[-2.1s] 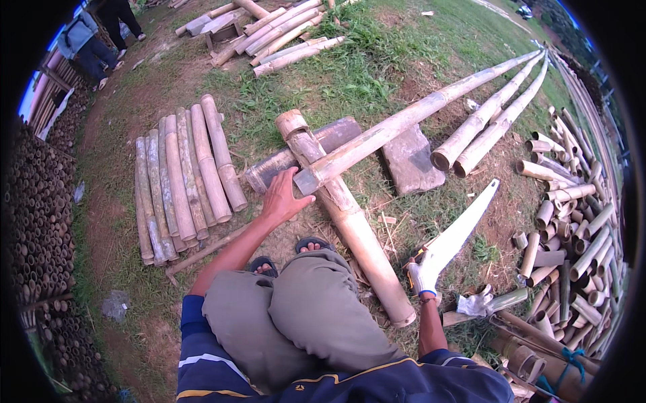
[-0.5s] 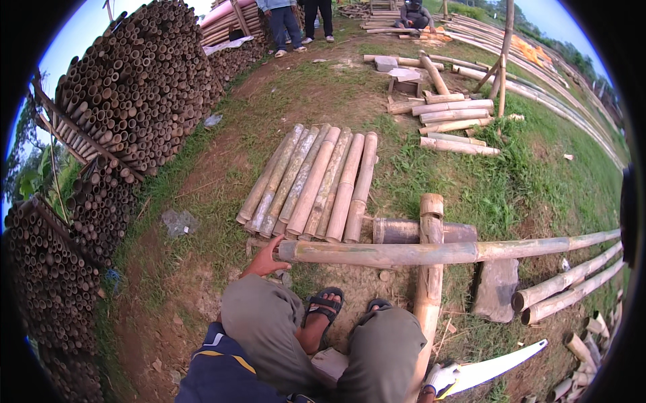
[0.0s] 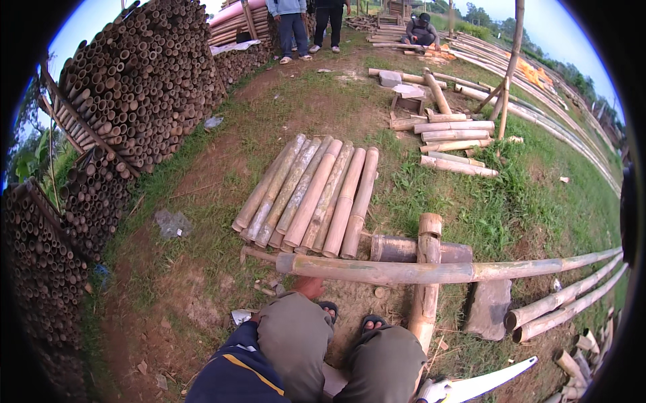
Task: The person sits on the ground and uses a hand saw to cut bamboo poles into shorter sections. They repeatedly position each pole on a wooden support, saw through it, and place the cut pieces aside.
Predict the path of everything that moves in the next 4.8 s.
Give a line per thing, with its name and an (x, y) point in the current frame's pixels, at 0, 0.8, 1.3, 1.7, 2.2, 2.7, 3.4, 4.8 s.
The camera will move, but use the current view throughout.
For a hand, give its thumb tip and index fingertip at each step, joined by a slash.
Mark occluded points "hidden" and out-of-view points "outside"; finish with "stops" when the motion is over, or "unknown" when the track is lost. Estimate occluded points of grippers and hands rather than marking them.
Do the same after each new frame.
hand saw with yellow and black handle: (477, 385) (474, 384) (475, 386) (478, 385) (435, 390) (473, 389) stops
thin bamboo measuring stick: (262, 256) (328, 309) (370, 263) (377, 261) (391, 269) (401, 263) stops
left hand: (322, 290)/(324, 273) (310, 313)/(312, 297) (362, 277)/(365, 250) (405, 272)/(402, 257) (404, 274)/(401, 259) (410, 271)/(406, 259) (398, 269)/(399, 256) (395, 267)/(396, 253)
right hand: (435, 381)/(449, 381) (433, 380)/(446, 381) (432, 380)/(443, 382) (435, 374)/(445, 378) (424, 373)/(428, 375) (425, 378)/(425, 380) (415, 380)/(416, 381) (415, 379)/(419, 379)

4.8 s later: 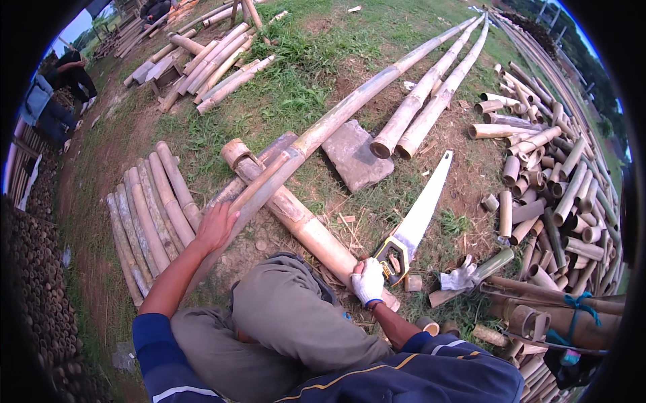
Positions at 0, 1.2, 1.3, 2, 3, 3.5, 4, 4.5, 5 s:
thin bamboo measuring stick: (237, 205) (180, 240) (180, 240) (206, 218) (238, 194) (244, 189) (231, 195) (202, 206) (206, 218)
left hand: (237, 214)/(230, 203) (230, 207)/(222, 200) (231, 206)/(223, 200) (253, 194)/(244, 189) (253, 196)/(245, 187) (253, 195)/(244, 187) (254, 196)/(247, 184) (223, 206)/(216, 194) (231, 216)/(216, 206)

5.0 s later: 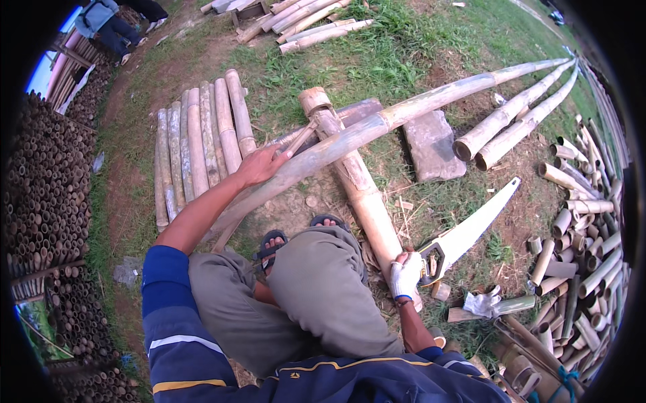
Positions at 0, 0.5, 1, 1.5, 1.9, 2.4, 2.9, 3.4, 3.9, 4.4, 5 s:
long bamboo pole: (389, 119) (382, 116) (356, 137) (371, 130) (414, 107) (391, 113) stops
hand saw with yellow and black handle: (467, 232) (465, 231) (479, 258) (452, 200) (436, 183) (481, 227) (475, 240) stops
thin bamboo measuring stick: (283, 157) (249, 181) (249, 181) (249, 181) (249, 181) (249, 181) (284, 156) (261, 154) (357, 139) (489, 180) (329, 154)
left hand: (289, 162)/(275, 147) (285, 192)/(280, 162) (237, 228)/(243, 194) (245, 223)/(246, 192) (318, 171)/(309, 147) (256, 159)/(251, 154) (246, 216)/(243, 200) (208, 180)/(205, 177) (225, 139)/(226, 155) (327, 138)/(324, 127) (333, 143)/(327, 130)
right hand: (405, 254)/(407, 251) (418, 267)/(431, 260) (456, 273)/(465, 268) (433, 276)/(446, 257) (417, 273)/(432, 254) (451, 265)/(466, 260) (420, 269)/(434, 262) (417, 266)/(426, 262) (416, 266)/(424, 262) (415, 265)/(422, 262) (420, 264)/(428, 259)

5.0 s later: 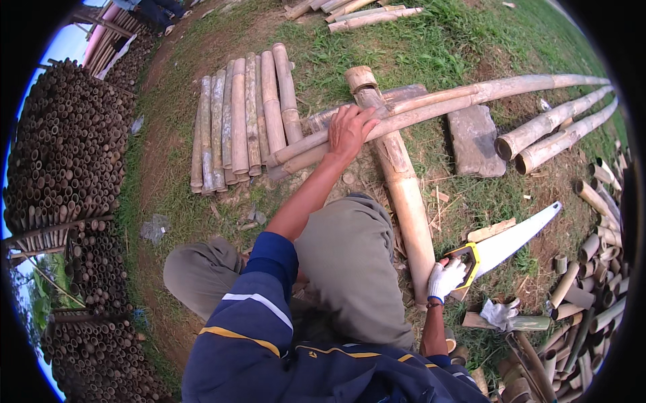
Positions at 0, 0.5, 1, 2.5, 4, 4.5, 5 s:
thin bamboo measuring stick: (368, 117) (360, 121) (377, 115) (355, 122) (364, 115) (342, 107) (345, 111)
left hand: (378, 123)/(373, 109) (376, 125)/(373, 111) (369, 125)/(365, 111) (357, 132)/(349, 115) (348, 130)/(340, 115) (324, 116)/(319, 102) (266, 156)/(280, 159)

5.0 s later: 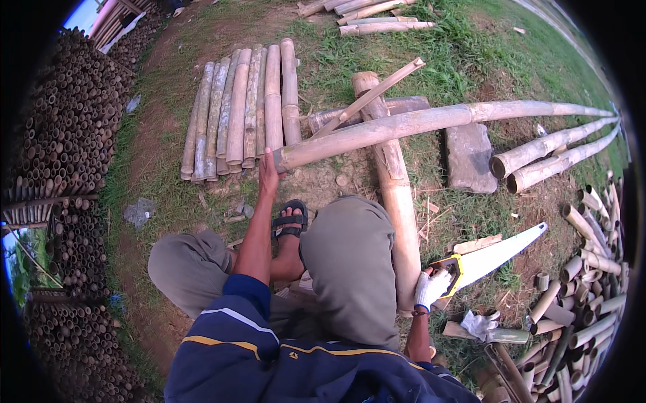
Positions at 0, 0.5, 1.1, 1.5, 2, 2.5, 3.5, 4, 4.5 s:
long bamboo pole: (436, 119) (451, 115) (452, 115) (452, 115) (452, 115) (472, 116) (470, 113) (475, 114) (469, 113)
hand saw with yellow and black handle: (488, 259) (487, 258) (518, 272) (504, 204) (407, 171) (373, 181) (381, 200) (375, 187) (381, 223)
thin bamboo measuring stick: (348, 112) (348, 112) (340, 118) (314, 137) (269, 148) stops
left hand: (262, 148)/(275, 153) (313, 131)/(315, 147) (315, 148)/(302, 137) (284, 180)/(277, 175) (317, 140)/(315, 140) (344, 130)/(343, 135) (357, 165)/(342, 139) (353, 162)/(345, 139) (352, 161)/(343, 143)
right hand: (432, 270)/(444, 267) (431, 275)/(445, 268) (485, 288)/(495, 284) (466, 284)/(485, 269) (410, 259)/(410, 241) (380, 257)/(387, 231) (378, 265)/(386, 241) (376, 251)/(386, 232) (378, 288)/(394, 259)

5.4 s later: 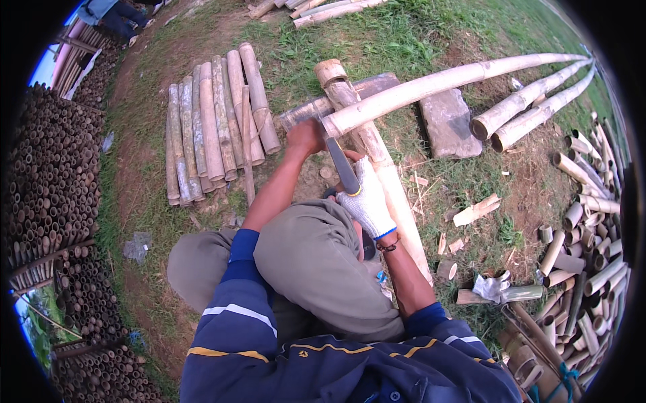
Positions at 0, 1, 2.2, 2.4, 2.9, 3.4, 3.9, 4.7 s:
hand saw with yellow and black handle: (326, 133) (361, 190) (349, 168) (335, 144) (331, 121) (343, 152) (370, 215) (326, 121)
right hand: (345, 191)/(350, 158) (373, 243)/(378, 211) (364, 221)/(370, 189) (352, 191)/(355, 163) (342, 174)/(347, 146) (361, 197)/(362, 167) (382, 273)/(389, 242) (338, 165)/(344, 137)

